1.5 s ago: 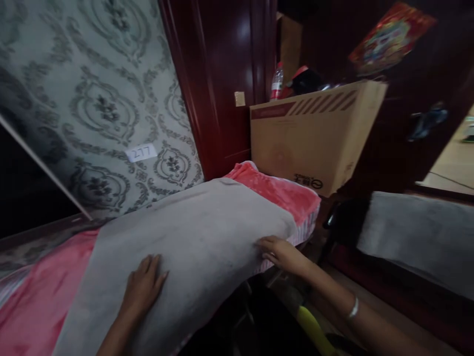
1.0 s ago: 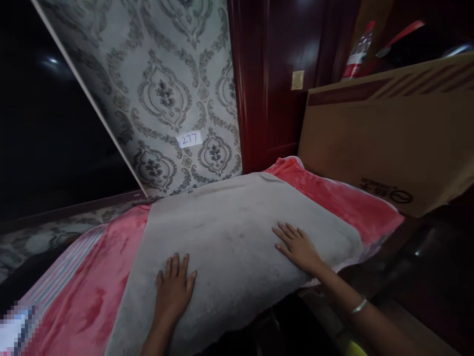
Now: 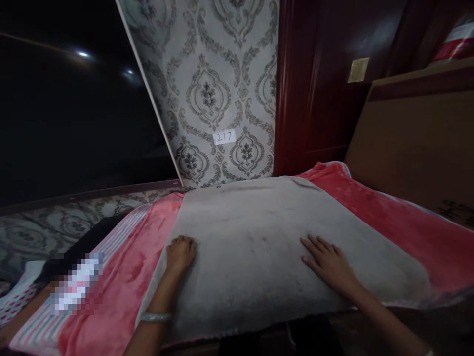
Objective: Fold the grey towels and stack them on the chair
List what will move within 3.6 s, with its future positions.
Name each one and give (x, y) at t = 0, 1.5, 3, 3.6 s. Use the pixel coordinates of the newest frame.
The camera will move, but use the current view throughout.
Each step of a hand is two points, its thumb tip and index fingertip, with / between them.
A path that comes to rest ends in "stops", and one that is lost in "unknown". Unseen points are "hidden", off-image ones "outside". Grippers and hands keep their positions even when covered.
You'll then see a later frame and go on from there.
grey towel: (256, 242) (253, 220) (252, 226) (250, 226)
left hand: (193, 243)/(193, 242) (224, 218)/(220, 210) (226, 218)/(223, 209) (234, 219)/(233, 209)
right hand: (305, 254)/(301, 241) (304, 169)/(302, 169) (288, 173)/(288, 171) (271, 186)/(267, 181)

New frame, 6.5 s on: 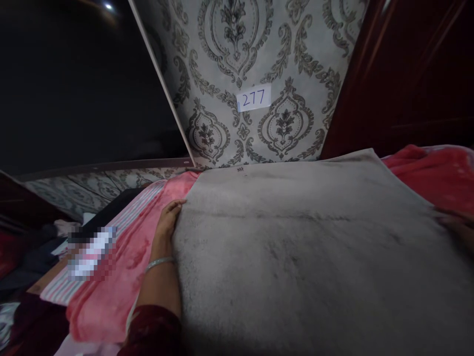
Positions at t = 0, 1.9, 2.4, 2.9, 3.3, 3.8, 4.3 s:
grey towel: (296, 247) (276, 242) (276, 239) (281, 239) (279, 245) (278, 248) (282, 246)
right hand: (431, 214)/(433, 208) (442, 215)/(425, 200) (450, 207)/(434, 196) (412, 217)/(394, 206) (420, 210)/(407, 206) (409, 215)/(399, 206) (384, 216)/(374, 213)

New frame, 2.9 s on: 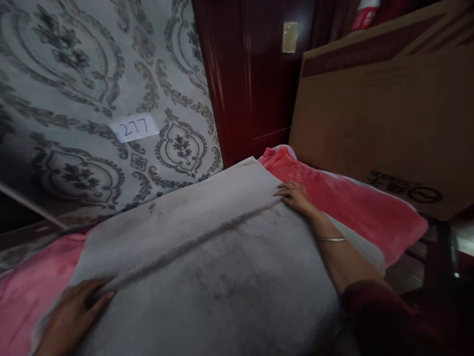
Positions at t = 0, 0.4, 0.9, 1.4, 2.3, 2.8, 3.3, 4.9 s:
grey towel: (215, 267) (212, 277) (213, 281) (215, 276) (214, 290) outside outside (213, 314)
left hand: (112, 289)/(114, 285) (101, 293)/(99, 295) (87, 311)/(86, 305) (102, 306)/(100, 305) (64, 322)/(73, 318) unknown
right hand: (282, 199)/(273, 196) (283, 194)/(278, 194) (281, 200)/(275, 195) (270, 206)/(266, 205) (279, 207)/(276, 209) (384, 219)/(371, 215) (369, 172)/(356, 173) (282, 194)/(284, 192)

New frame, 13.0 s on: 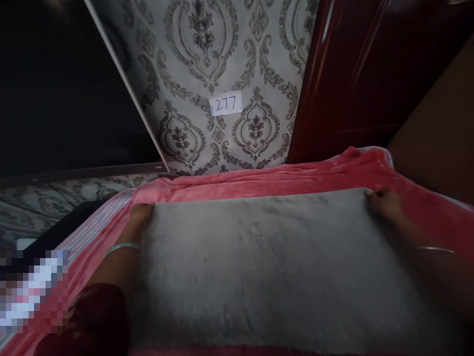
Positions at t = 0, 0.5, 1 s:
grey towel: (267, 267) (261, 261) (256, 259)

